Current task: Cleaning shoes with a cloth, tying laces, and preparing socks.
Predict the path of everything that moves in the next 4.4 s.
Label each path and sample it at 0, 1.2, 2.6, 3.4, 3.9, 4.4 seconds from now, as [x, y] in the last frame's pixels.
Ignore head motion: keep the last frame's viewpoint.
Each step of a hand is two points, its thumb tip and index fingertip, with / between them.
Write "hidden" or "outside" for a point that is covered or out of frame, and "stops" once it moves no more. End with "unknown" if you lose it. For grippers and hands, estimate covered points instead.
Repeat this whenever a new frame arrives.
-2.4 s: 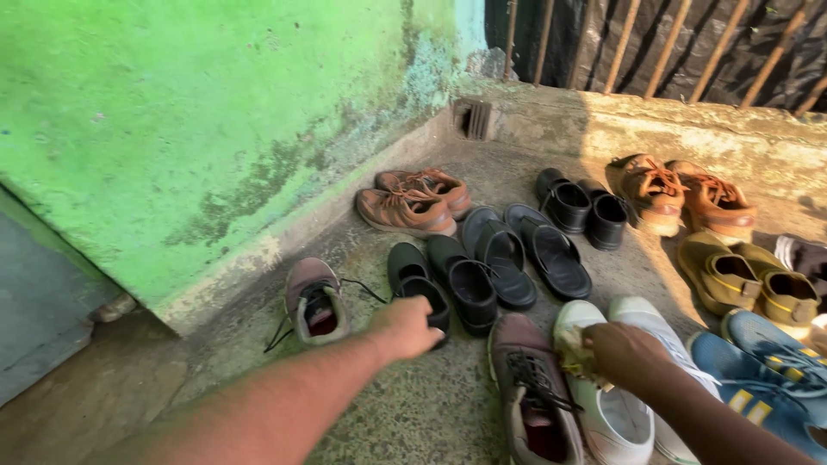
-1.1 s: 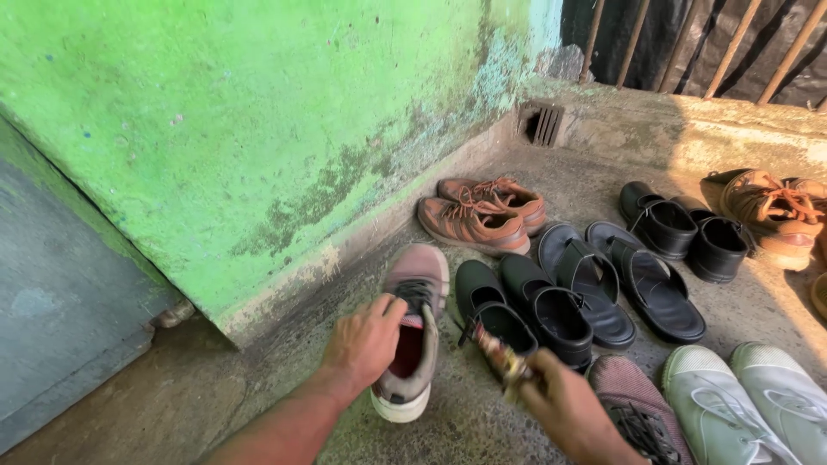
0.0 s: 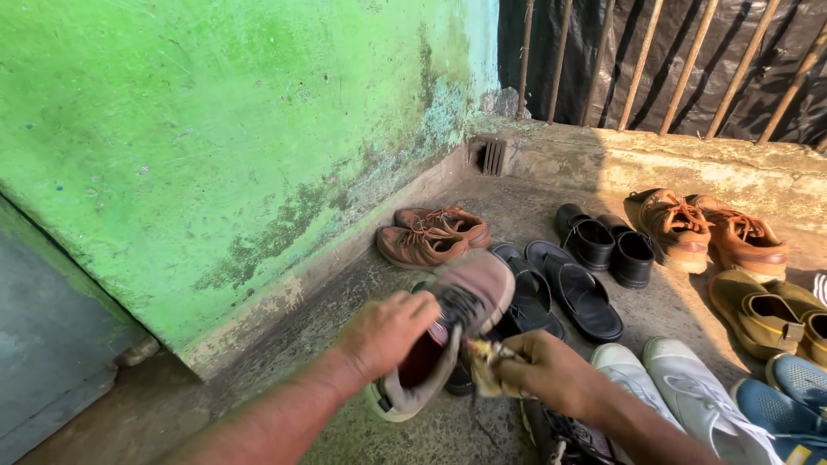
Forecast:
maroon and grey sneaker with white sole: [442, 329] [512, 300] [449, 308] [441, 295] [463, 296] [479, 309]
patterned beige and red cleaning cloth: [491, 368] [540, 324] [489, 288] [546, 300] [554, 285] [483, 292]
left hand: [417, 325]/[433, 311] [459, 270]/[483, 287] [493, 339]/[494, 332] [494, 325]/[480, 284] [478, 282]/[491, 296] [449, 269]/[490, 289]
right hand: [503, 362]/[502, 369] [505, 341]/[540, 316] [510, 319]/[498, 284] [550, 324]/[554, 308] [546, 317]/[546, 292] [512, 320]/[502, 288]

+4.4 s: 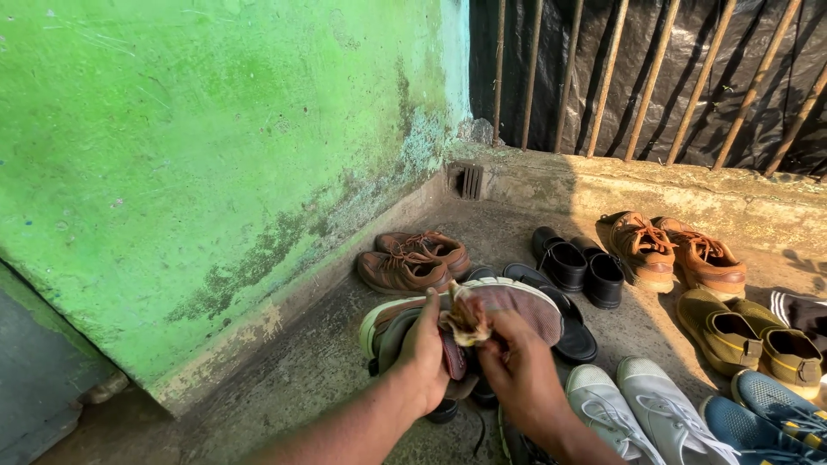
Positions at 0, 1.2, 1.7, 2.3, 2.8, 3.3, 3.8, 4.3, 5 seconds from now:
maroon and grey sneaker with white sole: [463, 333] [481, 329] [483, 327] [481, 331] [490, 326] [478, 322] [481, 332] [458, 316] [472, 295]
patterned beige and red cleaning cloth: [467, 316] [511, 274] [520, 295] [524, 294] [569, 294] [546, 305] [547, 290] [490, 288] [532, 287]
left hand: [433, 294]/[474, 313] [455, 283]/[494, 298] [456, 289]/[492, 308] [460, 294]/[498, 307] [463, 289]/[490, 310] [452, 284]/[483, 305] [470, 291]/[501, 307] [510, 352]/[512, 342] [505, 333]/[496, 331]
right hand: [495, 345]/[484, 313] [530, 321]/[530, 296] [517, 337]/[520, 310] [529, 337]/[532, 307] [568, 346]/[568, 300] [547, 344]/[552, 311] [531, 325]/[533, 302] [502, 325]/[490, 294] [546, 330]/[538, 307]

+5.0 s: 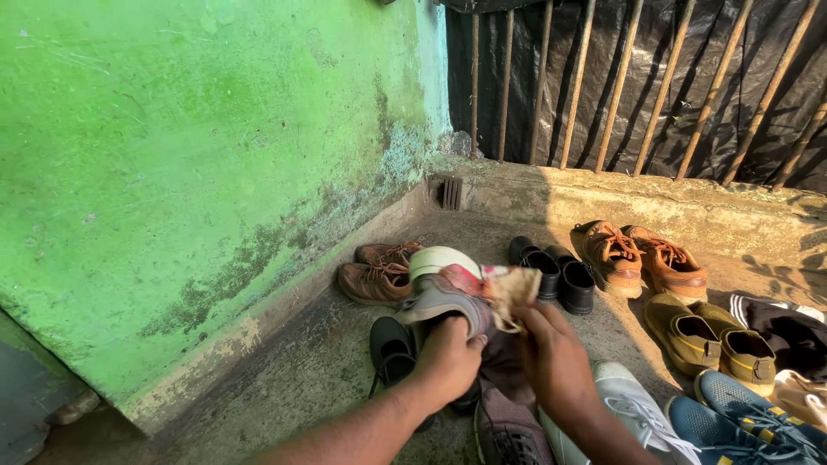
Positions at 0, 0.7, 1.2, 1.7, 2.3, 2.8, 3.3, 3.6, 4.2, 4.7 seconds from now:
maroon and grey sneaker with white sole: [452, 304] [470, 328] [465, 355] [452, 321] [433, 330] [453, 326] [449, 328] [454, 330] [456, 368] [455, 368]
patterned beige and red cleaning cloth: [509, 294] [530, 263] [487, 273] [509, 273] [517, 300] [463, 324] [449, 339] [424, 374] [509, 337] [512, 351]
left hand: [485, 340]/[477, 338] [467, 355]/[465, 352] [456, 372]/[464, 369] [464, 359]/[462, 361] [486, 288]/[500, 304] [451, 280]/[462, 300] [423, 344]/[437, 340] [421, 347]/[436, 340] [415, 360]/[435, 353] [415, 366]/[433, 360]
right hand: [523, 336]/[515, 314] [528, 319]/[524, 284] [509, 318]/[502, 288] [481, 321]/[515, 287] [495, 341]/[516, 322] [472, 359]/[462, 333] [484, 344]/[477, 325] [460, 380]/[443, 354] [522, 352]/[513, 325] [520, 368]/[517, 338]

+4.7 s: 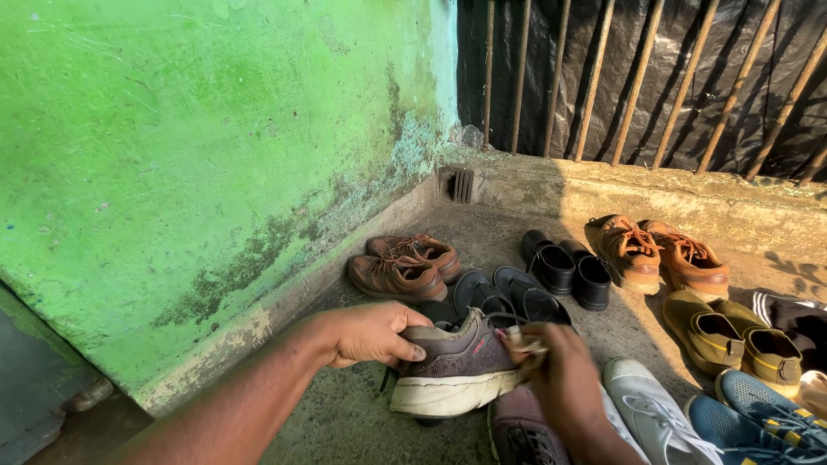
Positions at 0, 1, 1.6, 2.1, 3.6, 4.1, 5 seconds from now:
maroon and grey sneaker with white sole: [465, 364] [483, 358] [444, 336] [459, 374] [439, 361] [447, 358] [369, 390]
patterned beige and red cleaning cloth: [523, 346] [547, 308] [486, 325] [476, 307] [533, 332] [463, 347] [434, 418]
left hand: [424, 361]/[441, 355] [500, 372]/[480, 349] [430, 302]/[438, 288] [458, 364]/[473, 346] [439, 334]/[451, 320] [456, 327]/[455, 319] [370, 361]/[381, 353]
right hand: [532, 364]/[529, 333] [517, 340]/[529, 318] [476, 358]/[470, 339] [503, 327]/[493, 304] [525, 316]/[525, 319] [467, 376]/[464, 372] [404, 392]/[413, 402]

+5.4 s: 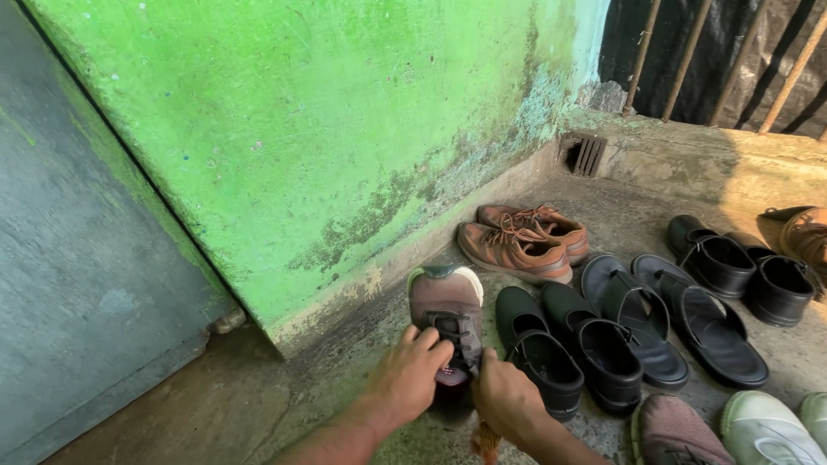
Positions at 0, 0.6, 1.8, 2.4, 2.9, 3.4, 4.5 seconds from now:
maroon and grey sneaker with white sole: [447, 336] [460, 309] [445, 329] [443, 289] [458, 407] [460, 402] [466, 403]
patterned beige and red cleaning cloth: [486, 442] [479, 389] [481, 410] [502, 356] [533, 368] [468, 437] [470, 429]
left hand: [431, 365]/[446, 352] [442, 351]/[451, 340] [429, 365]/[444, 357] [431, 321]/[447, 298] [445, 362]/[441, 355] [462, 386]/[456, 376] [462, 383]/[458, 371]
right hand: [483, 375]/[492, 366] [489, 350]/[493, 323] [482, 370]/[489, 339] [476, 305]/[473, 274] [510, 331]/[520, 333] [463, 436]/[469, 434] [478, 428]/[472, 415]

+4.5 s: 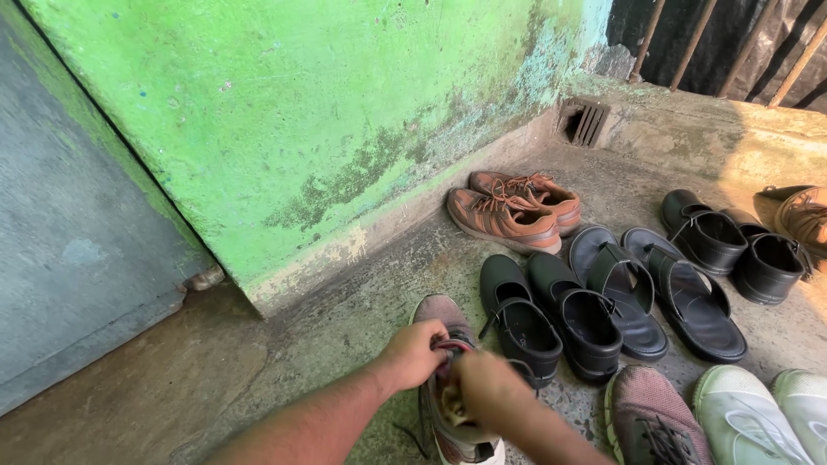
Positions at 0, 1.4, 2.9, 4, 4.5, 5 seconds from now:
maroon and grey sneaker with white sole: [452, 377] [458, 380] [442, 420] [464, 428] stops
patterned beige and red cleaning cloth: [455, 403] [451, 403] [490, 381] outside stops
left hand: [449, 357]/[446, 344] [445, 347]/[443, 342] [433, 403]/[438, 388] [463, 346]/[459, 335] [475, 309]/[482, 324] [472, 321]/[476, 336]
right hand: [463, 401]/[457, 388] [464, 413]/[462, 406] [503, 403]/[495, 376] [514, 329]/[510, 332] [462, 359]/[479, 347] [495, 324]/[490, 317]

